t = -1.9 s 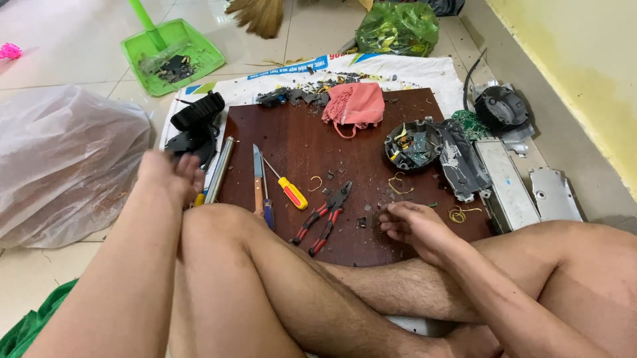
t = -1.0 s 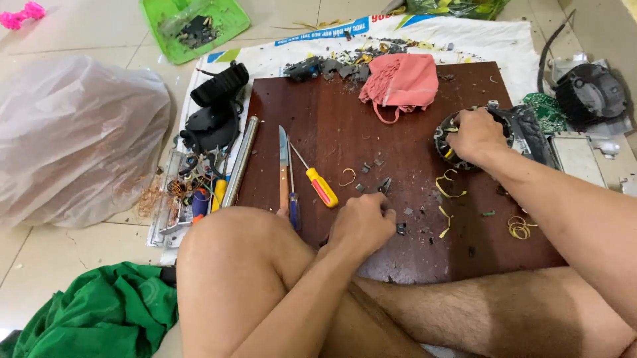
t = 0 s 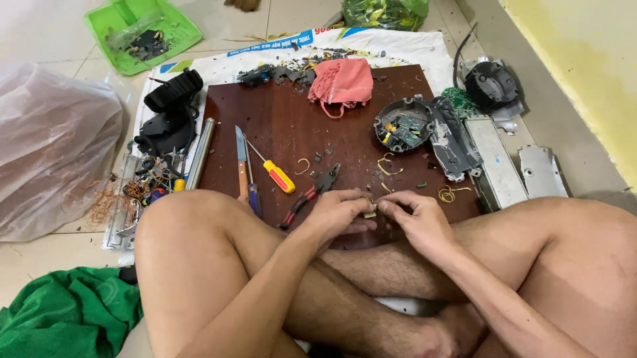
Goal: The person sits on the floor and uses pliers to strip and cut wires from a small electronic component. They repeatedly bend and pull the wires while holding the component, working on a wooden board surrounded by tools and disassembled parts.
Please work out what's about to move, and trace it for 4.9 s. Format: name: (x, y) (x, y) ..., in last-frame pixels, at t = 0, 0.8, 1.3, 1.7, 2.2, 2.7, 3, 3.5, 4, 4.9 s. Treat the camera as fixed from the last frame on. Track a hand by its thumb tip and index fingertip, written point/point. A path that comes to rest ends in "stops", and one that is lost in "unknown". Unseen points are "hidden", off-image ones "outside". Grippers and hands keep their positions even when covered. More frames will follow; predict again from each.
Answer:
small black transformer component: (371, 209) (362, 203) (366, 208) (372, 201) (363, 192) (350, 202) (352, 204) (364, 212) (380, 211) (363, 216)
yellow tape strip: hidden (380, 199) (365, 207) (377, 199) (377, 193) (386, 196) (369, 226) (377, 213) (385, 200) (376, 214)
left hand: (375, 208)/(367, 196) (356, 193)/(368, 191) (363, 186)/(359, 201) (369, 189)/(367, 192) (354, 179)/(368, 194) (336, 185)/(348, 204) (340, 187)/(343, 205) (356, 196)/(355, 213) (382, 208)/(370, 216) (361, 213)/(353, 204)
right hand: (381, 207)/(377, 204) (400, 196)/(395, 202) (372, 205)/(371, 207) (384, 196)/(380, 203) (396, 192)/(400, 202) (402, 182)/(406, 183) (364, 212)/(364, 199) (376, 216)/(371, 212) (380, 209)/(376, 219) (396, 206)/(403, 189)

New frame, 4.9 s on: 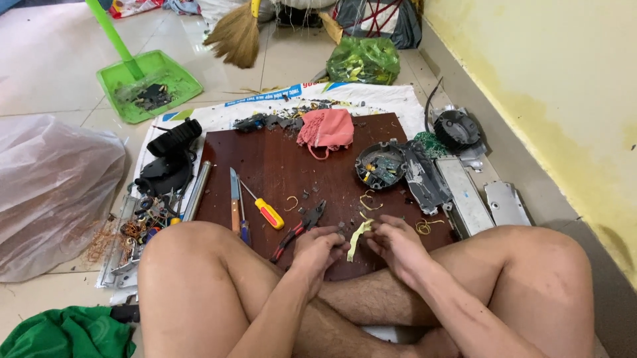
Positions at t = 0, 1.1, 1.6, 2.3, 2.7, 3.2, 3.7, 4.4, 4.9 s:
red and black pliers: (303, 226) (303, 226) (303, 226) (303, 226) (303, 226) (303, 226) (303, 226) (323, 213) (339, 220)
small black transformer component: (343, 239) (352, 230) (352, 237) (348, 235) (345, 237) (352, 233) (352, 232) (372, 205) (373, 207)
yellow tape strip: (356, 239) (349, 223) stops
left hand: (343, 238)/(336, 230) (346, 231)/(340, 230) (350, 236)/(341, 230) (342, 229)/(339, 231) (336, 228)/(336, 236) (348, 235)/(349, 237) (345, 234)/(347, 234) (313, 225)/(304, 218) (326, 245)/(328, 217)
right hand: (375, 232)/(381, 216) (357, 229)/(351, 224) (353, 242)/(352, 237) (360, 231)/(355, 233) (352, 241)/(346, 226) (354, 241)/(358, 216) (357, 239)/(358, 225) (381, 207)/(379, 207) (379, 210)/(380, 205)

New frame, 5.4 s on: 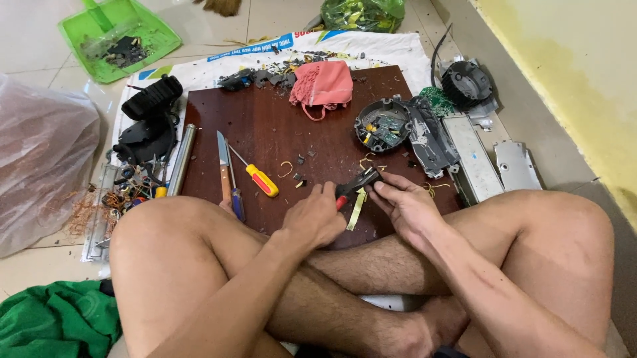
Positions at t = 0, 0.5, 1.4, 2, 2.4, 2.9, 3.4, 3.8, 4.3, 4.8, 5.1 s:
red and black pliers: (345, 193) (350, 194) (351, 173) (354, 175) (349, 193) (352, 198) (354, 197) (351, 182) (353, 173) (344, 190) (349, 189)
small black transformer component: (371, 175) (371, 176) (357, 139) (365, 143) (376, 179) (374, 185) (376, 183) (362, 163) (358, 143) (365, 179) (372, 180)
left hand: (332, 219)/(330, 198) (337, 215)/(334, 203) (356, 200)/(354, 187) (354, 198)/(350, 189) (332, 217)/(335, 201) (339, 222)/(337, 203) (346, 221)/(341, 205) (348, 208)/(338, 196) (355, 196)/(349, 187) (330, 214)/(325, 200) (331, 214)/(335, 197)
right hand: (376, 185)/(379, 173) (374, 184)/(377, 176) (332, 236)/(343, 194) (328, 236)/(327, 213) (388, 183)/(382, 172) (378, 196)/(384, 180) (378, 192)/(384, 180) (344, 222)/(364, 180) (329, 242)/(342, 194) (382, 170)/(369, 171) (383, 185)/(381, 181)

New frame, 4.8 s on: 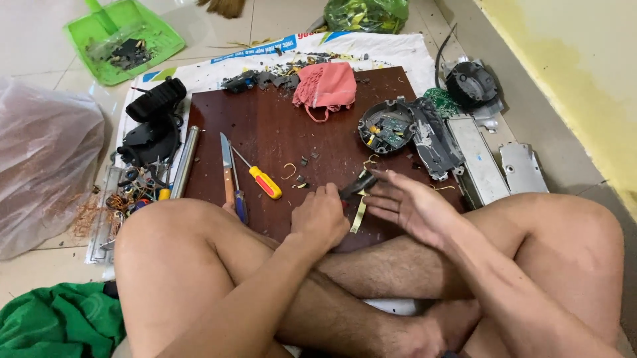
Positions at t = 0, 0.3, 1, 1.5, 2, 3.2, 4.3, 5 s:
red and black pliers: (348, 190) (354, 190) (356, 194) (357, 196) (358, 199) (360, 163) (354, 186) (289, 215)
small black transformer component: (369, 179) (377, 181) (382, 185) (381, 188) (380, 190) (369, 133) (377, 179) (385, 187)
left hand: (335, 215)/(329, 200) (335, 215)/(339, 197) (335, 218)/(341, 199) (340, 218)/(340, 201) (347, 226)/(343, 207) (365, 182)/(359, 171) (343, 204)/(339, 192) (340, 194)/(324, 185)
right hand: (387, 171)/(373, 172) (388, 186)/(386, 181) (395, 185)/(390, 183) (395, 185)/(392, 188) (392, 186)/(391, 188) (322, 245)/(348, 196) (388, 175)/(379, 170) (392, 185)/(389, 188)

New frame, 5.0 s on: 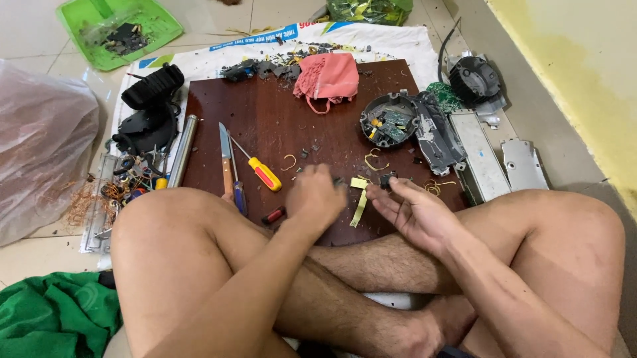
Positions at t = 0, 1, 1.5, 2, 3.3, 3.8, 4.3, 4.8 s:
small black transformer component: (386, 182) (361, 192) (362, 195) (361, 191) (358, 193) (359, 196) (365, 190) (361, 190)
left hand: (341, 188)/(325, 179) (362, 203)/(354, 192) (359, 204)/(356, 197) (362, 205)/(353, 192) (355, 205)/(355, 190) (355, 206)/(351, 184) (363, 196)/(356, 184) (362, 193)/(353, 185)
right hand: (394, 180)/(390, 183) (367, 187)/(367, 192) (366, 187)/(367, 194) (361, 192)/(364, 187) (382, 180)/(384, 178) (364, 199)/(360, 191) (375, 190)/(368, 187) (368, 198)/(364, 185)

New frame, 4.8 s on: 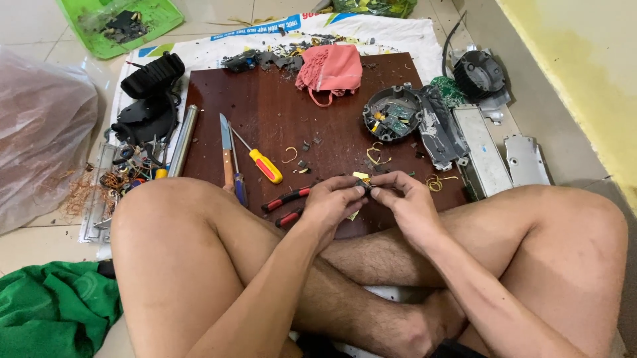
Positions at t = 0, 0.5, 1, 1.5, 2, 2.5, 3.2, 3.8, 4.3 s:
red and black pliers: (295, 201) (295, 201) (295, 201) (322, 190) (352, 179) (360, 180) stops
small black transformer component: (364, 186) (367, 186) (363, 188) (385, 172) (392, 170) (389, 170) (397, 168) (386, 172) (385, 171)
left hand: (365, 189)/(356, 181) (362, 192)/(355, 179) (359, 195)/(358, 181) (309, 204)/(304, 187) (339, 201)/(339, 179) (343, 202)/(345, 177) (345, 204)/(348, 165) (343, 209)/(344, 186) (342, 205)/(342, 186)
right hand: (371, 194)/(367, 181) (364, 198)/(368, 183) (371, 187)/(371, 181) (399, 172)/(394, 169) (404, 168)/(406, 171) (404, 169)/(402, 169) (412, 168)/(412, 170) (397, 173)/(397, 175) (390, 175)/(389, 168)

